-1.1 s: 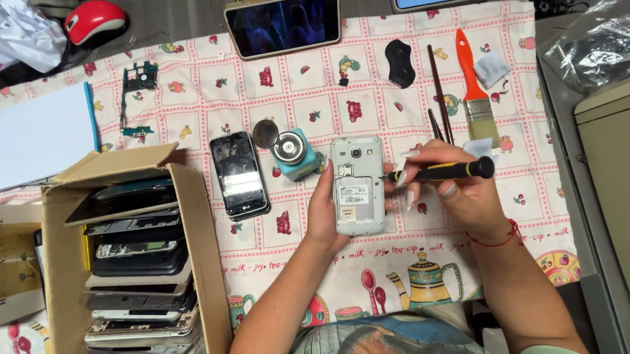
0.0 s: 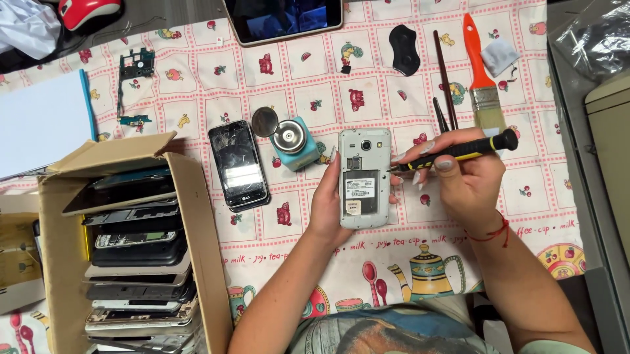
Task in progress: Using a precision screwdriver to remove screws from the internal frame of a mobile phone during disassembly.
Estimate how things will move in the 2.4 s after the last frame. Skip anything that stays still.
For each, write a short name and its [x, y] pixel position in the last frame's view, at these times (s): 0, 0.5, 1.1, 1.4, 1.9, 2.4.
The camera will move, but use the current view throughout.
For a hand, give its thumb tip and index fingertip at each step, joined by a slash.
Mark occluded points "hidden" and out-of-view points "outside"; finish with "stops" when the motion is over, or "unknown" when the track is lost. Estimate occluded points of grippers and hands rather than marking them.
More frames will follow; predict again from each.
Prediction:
black and yellow precision screwdriver: [454, 154] [435, 177] [433, 169] [436, 175] [439, 165] [439, 165]
right hand: [443, 159]/[438, 151] [408, 182]/[410, 160] [423, 182]/[422, 164] [435, 191]/[424, 162] [456, 174]/[436, 155] [439, 173]/[424, 155]

